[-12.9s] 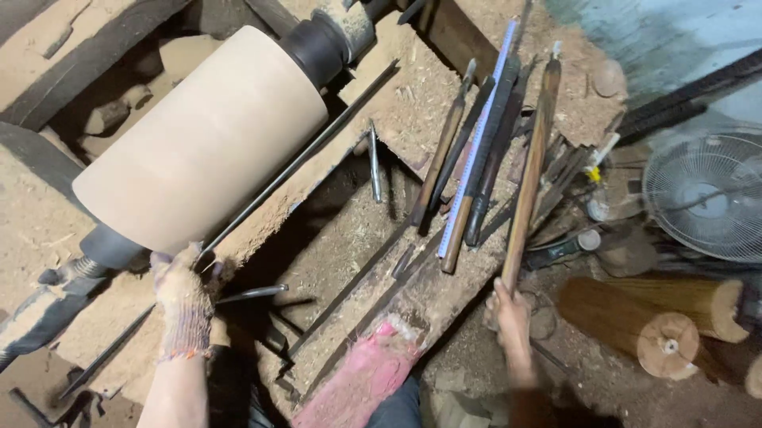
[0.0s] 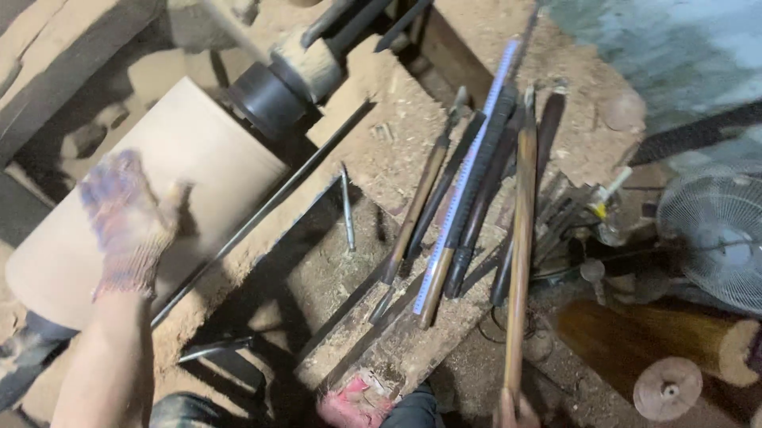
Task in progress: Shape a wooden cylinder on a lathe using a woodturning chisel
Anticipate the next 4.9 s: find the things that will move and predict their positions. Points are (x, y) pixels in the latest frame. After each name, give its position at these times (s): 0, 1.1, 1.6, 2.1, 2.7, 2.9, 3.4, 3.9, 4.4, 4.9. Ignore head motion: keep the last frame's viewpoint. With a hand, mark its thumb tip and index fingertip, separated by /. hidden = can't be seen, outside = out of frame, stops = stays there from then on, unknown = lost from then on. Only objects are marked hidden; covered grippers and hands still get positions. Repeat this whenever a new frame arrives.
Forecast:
chisel with long light wooden handle: (522, 256) (388, 320) stops
chisel with brown wooden handle: (425, 184) (426, 204) outside outside outside outside outside outside outside (177, 423)
left hand: (187, 183)/(131, 154) (81, 361)/(16, 341) (210, 357)/(227, 345) (159, 333)/(166, 346) (153, 322)/(175, 315) (152, 322)/(165, 333) (153, 321)/(161, 335) (162, 318)/(173, 329) (175, 309)/(186, 325) (181, 306)/(190, 319)
right hand: (508, 391)/(498, 390) (411, 241)/(416, 248) unknown

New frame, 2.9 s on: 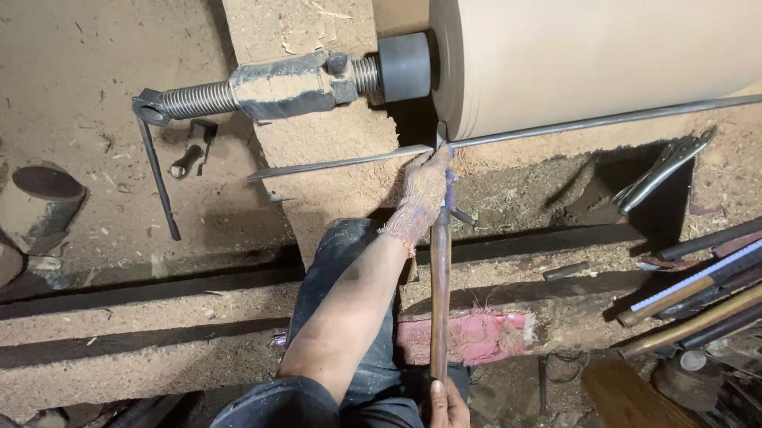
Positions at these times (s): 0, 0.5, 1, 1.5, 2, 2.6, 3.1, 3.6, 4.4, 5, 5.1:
left hand: (450, 145)/(451, 164) (450, 145)/(448, 164) (448, 146)/(450, 164) (447, 144)/(445, 166) (443, 144)/(443, 162) (445, 143)/(416, 157) (450, 147)/(456, 174) (448, 144)/(451, 169) (449, 142)/(436, 156) (447, 141)/(423, 159) (445, 138)/(417, 161)
right hand: (439, 384)/(430, 374) (440, 381)/(427, 389) (440, 378)/(430, 378) (440, 374)/(429, 373) (440, 368)/(433, 362) (442, 363)/(433, 361) (455, 375)/(448, 361) (454, 373)/(449, 363) (453, 371)/(448, 361) (452, 368)/(444, 364) (453, 369)/(447, 358)

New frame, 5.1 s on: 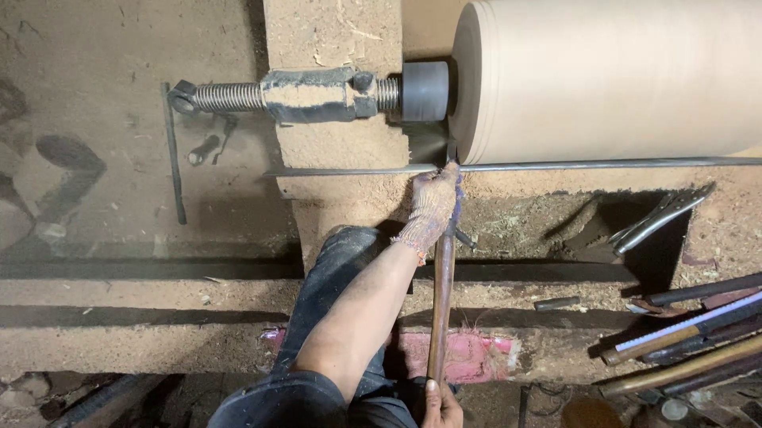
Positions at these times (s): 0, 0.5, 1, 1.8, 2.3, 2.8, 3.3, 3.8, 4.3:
chisel with brown wooden handle: (443, 271) (444, 270) (443, 269) (448, 267) (453, 278) (457, 278) (454, 269) (455, 265) (453, 262)
left hand: (454, 161)/(424, 179) (454, 164)/(439, 172) (454, 161)/(429, 174) (451, 166)/(450, 175) (461, 180)/(470, 198) (460, 170)/(462, 192) (459, 163)/(452, 183) (460, 160)/(460, 184) (456, 159)/(462, 181)
right hand: (434, 385)/(430, 374) (435, 383)/(432, 375) (436, 382)/(423, 386) (442, 377)/(436, 369) (452, 394)/(447, 388) (460, 398)/(448, 398) (454, 388)/(445, 385) (453, 385)/(444, 396) (452, 384)/(443, 383)

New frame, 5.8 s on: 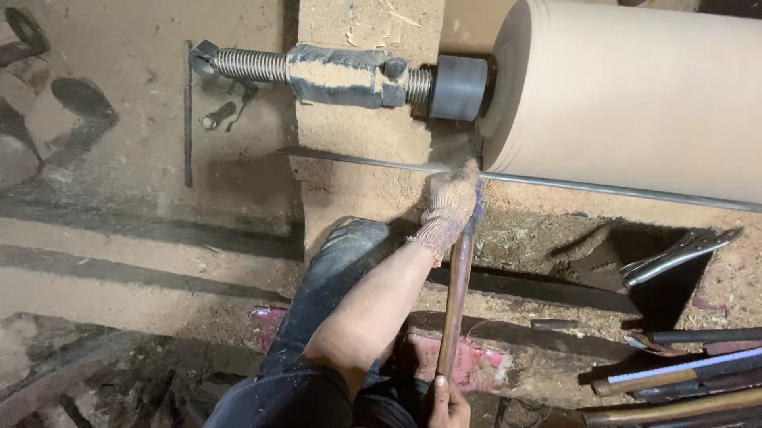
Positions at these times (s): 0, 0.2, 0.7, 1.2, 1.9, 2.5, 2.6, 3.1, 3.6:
chisel with brown wooden handle: (460, 266) (464, 260) (456, 285) (457, 282) (457, 277) (460, 271) (460, 277) (458, 287) (456, 287)
left hand: (475, 160)/(470, 186) (474, 160)/(468, 185) (471, 192)/(479, 191) (474, 183)/(479, 201) (480, 173)/(472, 191) (474, 165)/(485, 184) (475, 173)/(485, 196) (471, 191)/(468, 189) (423, 222)/(454, 190)
right hand: (442, 380)/(432, 375) (452, 372)/(444, 383) (443, 414)/(425, 420) (442, 412)/(431, 406) (442, 401)/(423, 413) (443, 395)/(430, 410) (447, 405)/(431, 407) (443, 422)/(432, 412) (443, 418)/(425, 423)

